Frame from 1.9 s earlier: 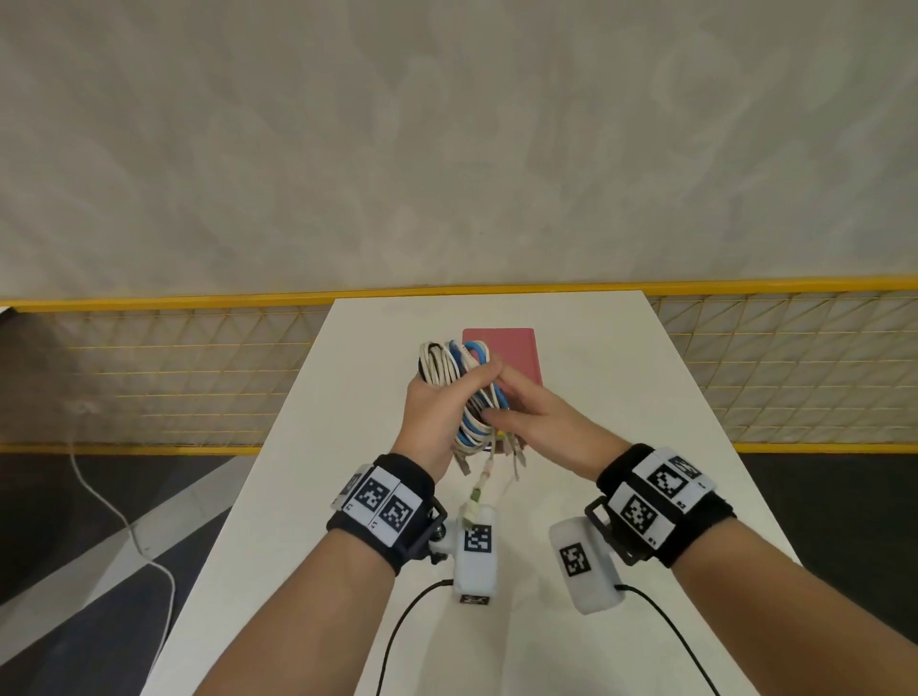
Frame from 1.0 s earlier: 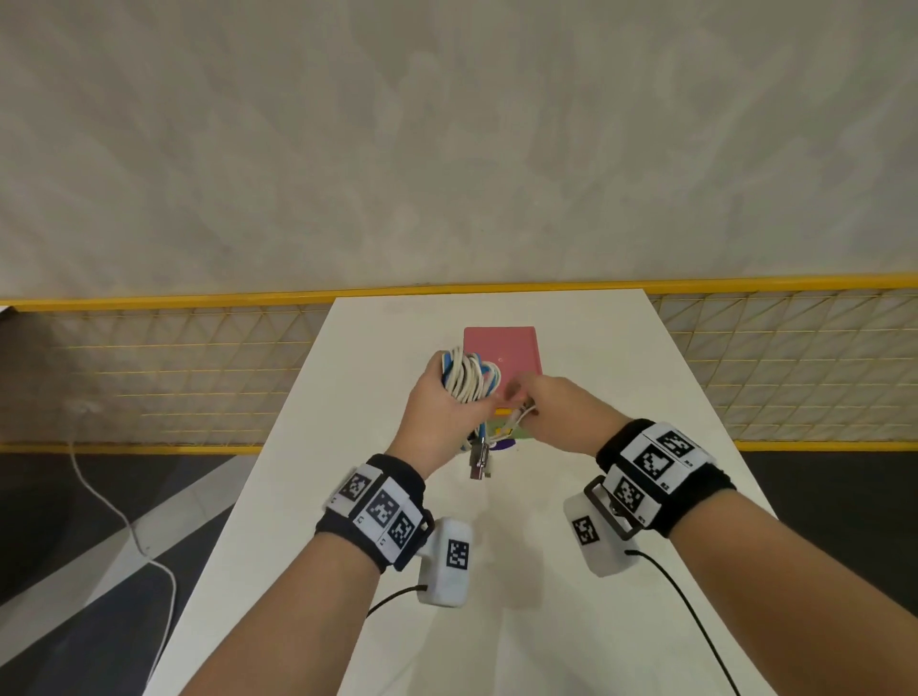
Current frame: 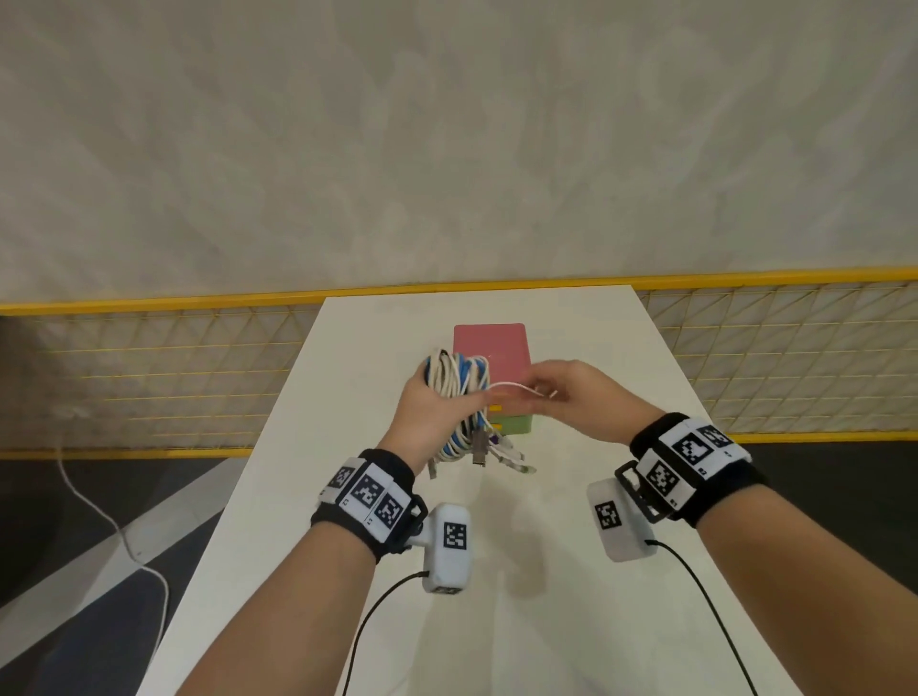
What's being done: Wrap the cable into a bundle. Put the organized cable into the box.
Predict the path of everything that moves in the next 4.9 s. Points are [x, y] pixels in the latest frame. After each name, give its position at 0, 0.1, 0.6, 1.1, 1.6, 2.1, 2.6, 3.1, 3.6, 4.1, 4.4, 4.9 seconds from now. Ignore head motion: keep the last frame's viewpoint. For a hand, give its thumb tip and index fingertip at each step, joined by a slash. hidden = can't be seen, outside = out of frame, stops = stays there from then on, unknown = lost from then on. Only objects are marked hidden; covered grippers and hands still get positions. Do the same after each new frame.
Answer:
bundle of white and blue cables: [459, 402] [448, 395] [481, 403] [439, 373] [475, 409] [477, 420] [421, 427] [466, 421] [465, 433] [464, 436] [477, 425] [479, 442]
green plastic drawer with yellow handle: [508, 423] [508, 423] [508, 423] [508, 423] [508, 423] [508, 423] [508, 423] [508, 423] [497, 427] [494, 437] [499, 450] [494, 431]
left hand: [489, 393]/[470, 373] [478, 388]/[458, 367] [514, 414]/[490, 375] [468, 367]/[439, 345] [502, 405]/[483, 380] [516, 422]/[491, 390] [443, 439]/[434, 405] [453, 448]/[472, 374] [453, 461]/[470, 379] [454, 464]/[471, 379] [479, 450]/[475, 383] [502, 432]/[494, 432]
right hand: [520, 406]/[514, 393] [538, 400]/[537, 412] [508, 391]/[486, 401] [512, 383]/[505, 451] [516, 373]/[491, 379] [526, 364]/[472, 376] [490, 387]/[493, 387] [518, 447]/[531, 433] [504, 439]/[519, 427] [516, 430]/[530, 426] [536, 465]/[532, 443] [524, 467]/[509, 411]

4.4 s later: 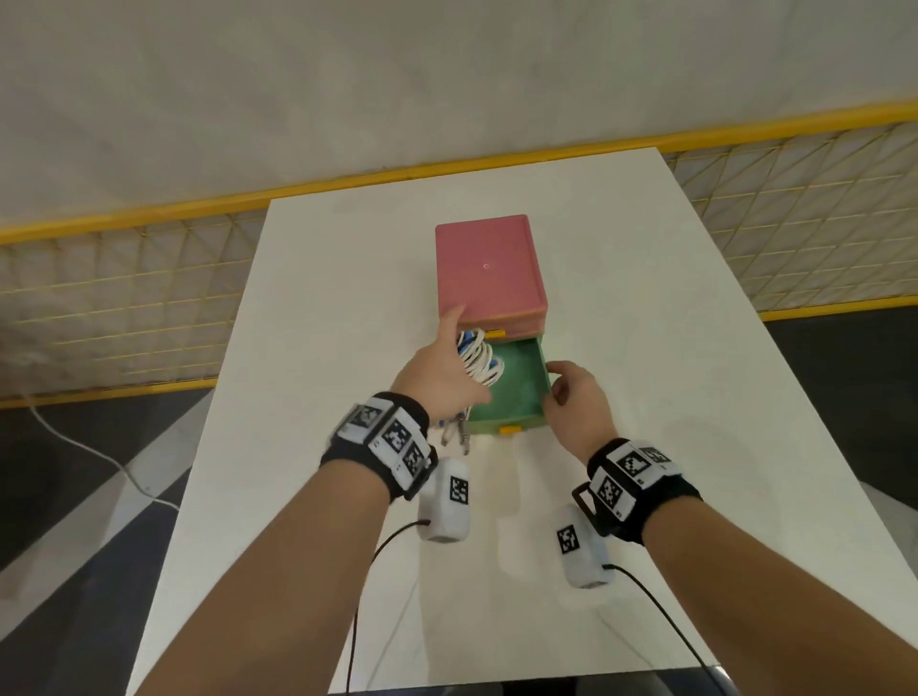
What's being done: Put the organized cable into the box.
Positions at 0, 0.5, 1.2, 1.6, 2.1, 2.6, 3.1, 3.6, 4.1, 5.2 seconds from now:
bundle of white and blue cables: [476, 363] [480, 376] [507, 362] [506, 359] [505, 368] [500, 361] [497, 370] [491, 362] [493, 361] [489, 353]
green plastic drawer with yellow handle: [506, 389] [500, 375] [500, 375] [500, 375] [500, 375] [500, 375] [500, 375] [488, 375] [491, 377] [489, 358]
left hand: [482, 396]/[469, 308] [508, 362]/[498, 362] [507, 381]/[485, 360] [516, 389]/[479, 353] [523, 387]/[495, 349] [502, 403]/[513, 360] [465, 399]/[491, 372] [451, 339]/[465, 292] [485, 389]/[487, 380] [475, 385]/[479, 370]
right hand: [551, 398]/[544, 371] [538, 406]/[517, 341] [531, 401]/[521, 344] [525, 402]/[517, 335] [545, 401]/[517, 349] [544, 404]/[515, 350] [501, 432]/[507, 368] [507, 386]/[498, 341] [505, 403]/[501, 345] [521, 367]/[498, 341]

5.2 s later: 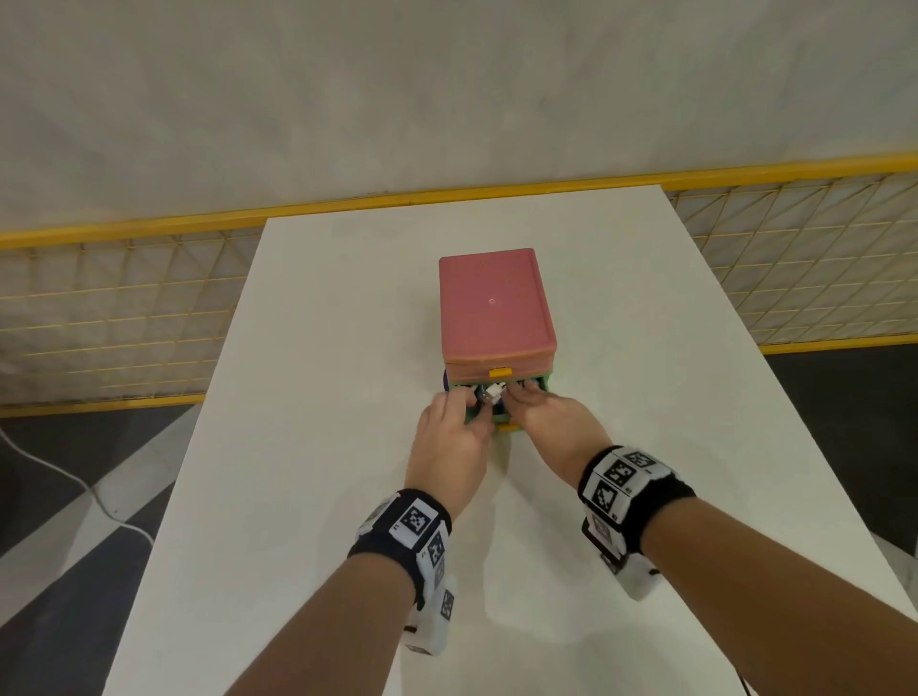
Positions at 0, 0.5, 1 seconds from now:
left hand: [479, 429]/[483, 412] [494, 392]/[464, 331] [475, 394]/[473, 335]
right hand: [528, 411]/[504, 382] [534, 424]/[509, 407] [526, 414]/[507, 388]

